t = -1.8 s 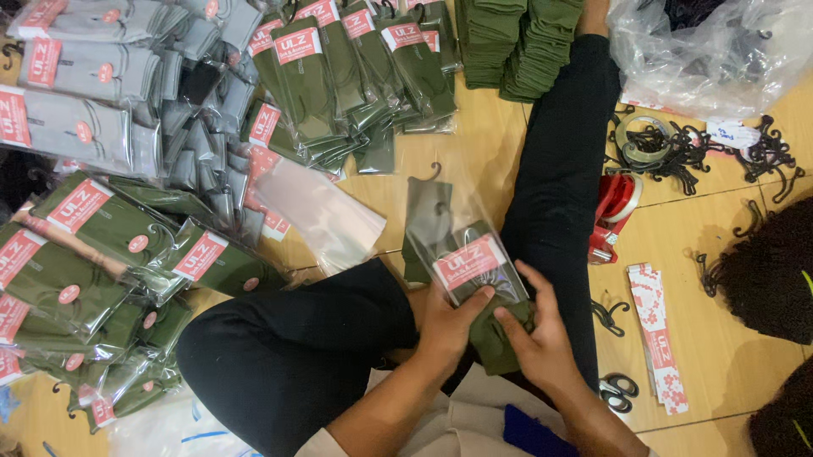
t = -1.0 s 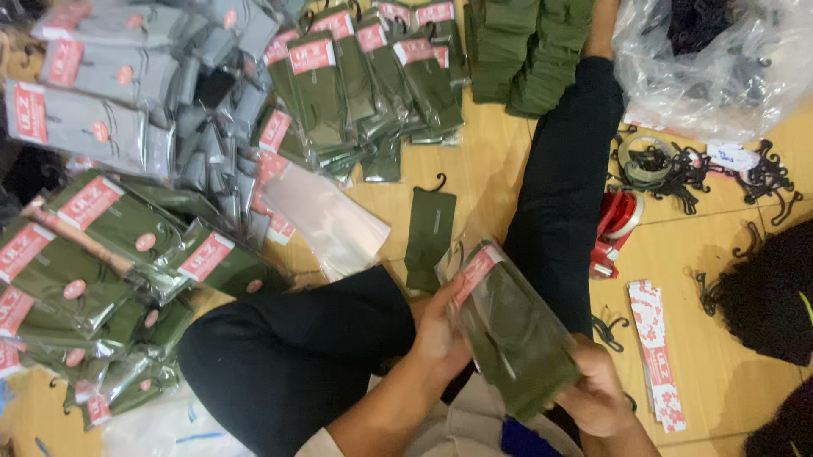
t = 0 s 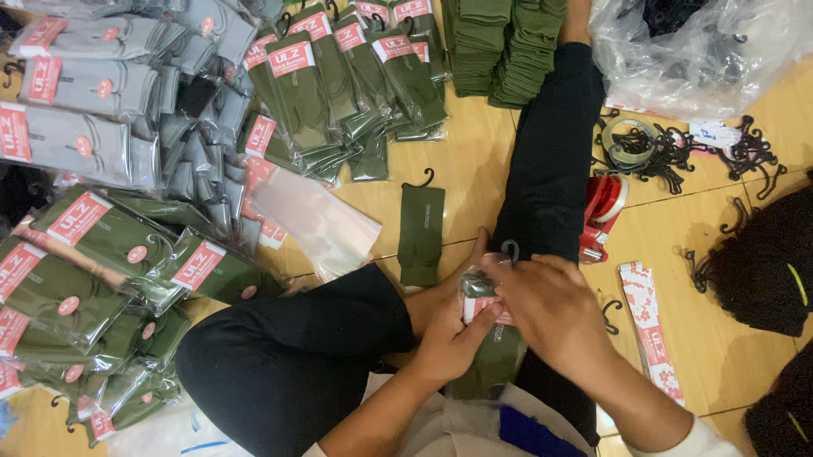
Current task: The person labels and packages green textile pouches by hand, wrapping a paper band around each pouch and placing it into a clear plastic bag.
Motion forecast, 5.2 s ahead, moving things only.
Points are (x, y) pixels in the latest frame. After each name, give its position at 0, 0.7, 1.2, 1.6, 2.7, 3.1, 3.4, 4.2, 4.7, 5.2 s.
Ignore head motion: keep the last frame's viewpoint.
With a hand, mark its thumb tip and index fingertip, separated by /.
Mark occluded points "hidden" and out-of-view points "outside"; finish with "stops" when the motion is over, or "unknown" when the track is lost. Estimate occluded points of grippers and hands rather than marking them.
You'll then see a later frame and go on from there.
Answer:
green textile pouch with band: (492, 340) (573, 248) (516, 323) (521, 334) (501, 327) (470, 290) (420, 103) (424, 87) stops
clear plastic bag: (492, 338) (573, 248) (516, 304) (522, 327) (499, 320) (470, 287) (420, 103) (424, 87) stops
green textile pouch with hook: (422, 234) (422, 234) (422, 234) (422, 234) (422, 234) (422, 234) (422, 234) (426, 236) (516, 336) (515, 337)
left hand: (497, 304)/(501, 271) (481, 318)/(483, 305) (508, 300)/(504, 269) (495, 262)/(516, 277) (486, 267)/(488, 263) (465, 291)/(461, 258) (395, 258)/(361, 224) (425, 226)/(408, 191) (518, 281)/(508, 262) (524, 300)/(514, 282)
right hand: (505, 286)/(494, 275) (685, 194)/(662, 209) (559, 281)/(558, 277) (575, 270)/(555, 272) (583, 264)/(578, 266) (493, 278)/(488, 263) (461, 155)/(467, 107) (443, 242)/(451, 217) (586, 342)/(581, 341) (658, 358)/(664, 353)

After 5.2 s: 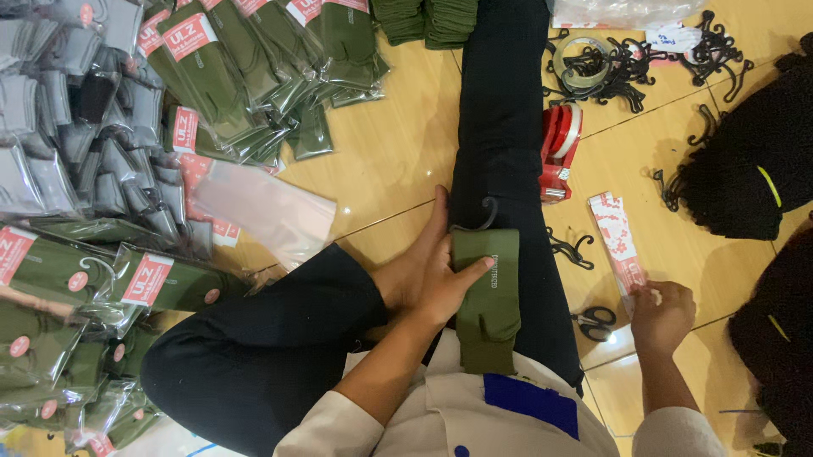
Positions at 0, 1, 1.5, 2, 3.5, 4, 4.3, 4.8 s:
green textile pouch with hook: (488, 298) (498, 297) (501, 298) (498, 294) (483, 285) (606, 266) (537, 262) (526, 264)
pink and white paper band: (621, 254) (494, 259) (495, 261) (496, 262) (478, 277) (603, 219) (530, 218) (520, 228)
left hand: (491, 260)/(480, 242) (491, 267)/(477, 246) (480, 256)/(476, 237) (486, 266)/(464, 239) (474, 283)/(496, 286) (291, 215)/(259, 220) (273, 241)/(261, 247) (250, 232)/(247, 239)
right hand: (642, 289)/(648, 283) (523, 254)/(548, 230) (503, 264)/(534, 226) (497, 268)/(539, 233) (514, 271)/(491, 230) (597, 231)/(576, 206) (538, 220)/(542, 216) (536, 229)/(540, 194)

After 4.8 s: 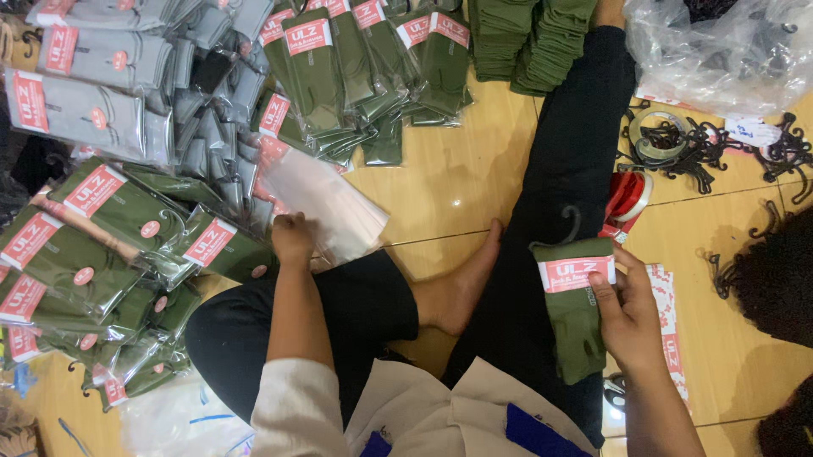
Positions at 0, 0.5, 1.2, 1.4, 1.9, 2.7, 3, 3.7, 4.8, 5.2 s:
green textile pouch with hook: (575, 308) (490, 339) (482, 316) (486, 323) (481, 322) (481, 291) (478, 297) (491, 309) (555, 289) (481, 295)
pink and white paper band: (577, 273) (476, 318) (482, 286) (486, 296) (487, 297) (475, 267) (451, 245) (453, 254) (577, 269) (486, 341)
clear plastic bag: (328, 207) (379, 227) (434, 222) (449, 218) (469, 221) (473, 218) (455, 225) (487, 304) (555, 289) (481, 291)
left hand: (304, 217)/(299, 224) (373, 227)/(358, 229) (480, 264)/(466, 227) (484, 279)/(479, 228) (488, 264)/(464, 231) (486, 272)/(473, 248) (473, 267)/(467, 250) (443, 256)/(483, 233) (512, 319)/(511, 291) (469, 245)/(483, 248)
right hand: (594, 278)/(603, 244) (503, 314)/(495, 267) (505, 285)/(527, 246) (508, 291)/(528, 251) (500, 304)/(527, 265) (496, 310)/(517, 265) (512, 307)/(511, 260) (519, 338)/(530, 364) (667, 215)/(641, 213) (507, 402)/(499, 391)

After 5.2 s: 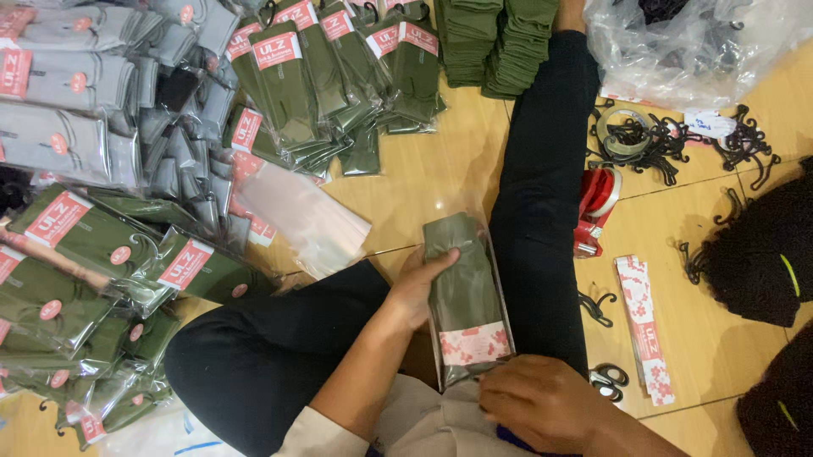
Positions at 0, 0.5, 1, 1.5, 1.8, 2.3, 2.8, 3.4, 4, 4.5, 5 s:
green textile pouch with band: (414, 74) (414, 74) (414, 74) (414, 74) (414, 74) (414, 74) (414, 74) (414, 74) (409, 74) (419, 95) (419, 95)
clear plastic bag: (414, 74) (414, 74) (414, 74) (414, 74) (414, 74) (414, 74) (414, 74) (414, 74) (409, 74) (419, 95) (419, 95)
green textile pouch with hook: (466, 298) (539, 320) (532, 321) (513, 311) (506, 299) (387, 76) (371, 68) (366, 56) stops
pink and white paper band: (474, 344) (556, 360) (562, 358) (547, 346) (534, 329) outside (371, 15) (368, 1) stops
clear plastic bag: (466, 294) (539, 317) (531, 318) (511, 307) (504, 295) (387, 76) (371, 68) (366, 56) stops
stack of green textile pouches: (469, 39) (469, 39) (469, 39) (469, 39) (469, 39) (469, 39) (469, 39) (474, 8) (470, 28) (469, 142) (449, 218)
left hand: (452, 249)/(465, 250) (498, 262)/(524, 259) (511, 272)/(518, 247) (478, 263)/(484, 247) (483, 257)/(489, 240) (395, 163)/(410, 131) (428, 125)/(430, 82) (416, 73)/(408, 50) (391, 22)/(407, 31) (454, 84)/(427, 85) (443, 183)/(425, 155)
right hand: (499, 403)/(491, 392) (577, 270)/(556, 268) (567, 262)/(554, 274) (586, 258)/(582, 263) (568, 261)/(561, 245) (499, 239)/(504, 209) (467, 158)/(468, 145) (462, 105)/(467, 102) (460, 138)/(463, 137) (450, 236)/(451, 241) (457, 311)/(452, 313)

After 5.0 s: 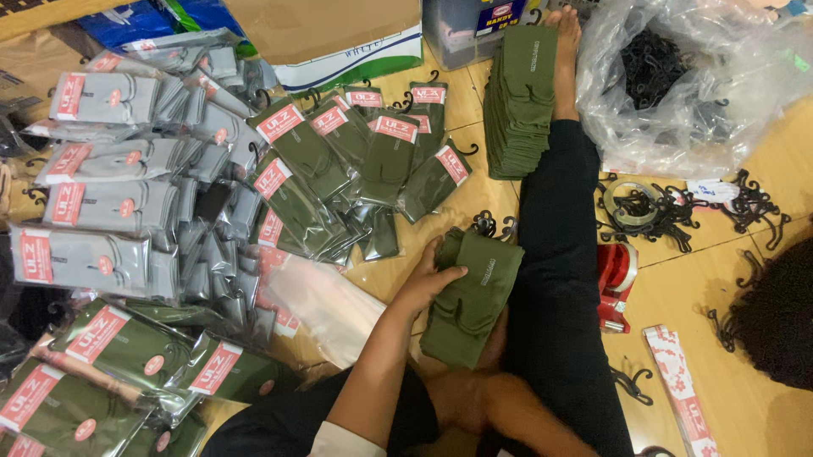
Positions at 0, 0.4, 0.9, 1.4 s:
left hand: (462, 266)/(441, 236) (473, 242)/(453, 230) (478, 273)/(439, 241) (473, 289)/(439, 267)
right hand: (484, 388)/(478, 389) (498, 252)/(515, 236) (486, 257)/(520, 225) (503, 254)/(506, 242)

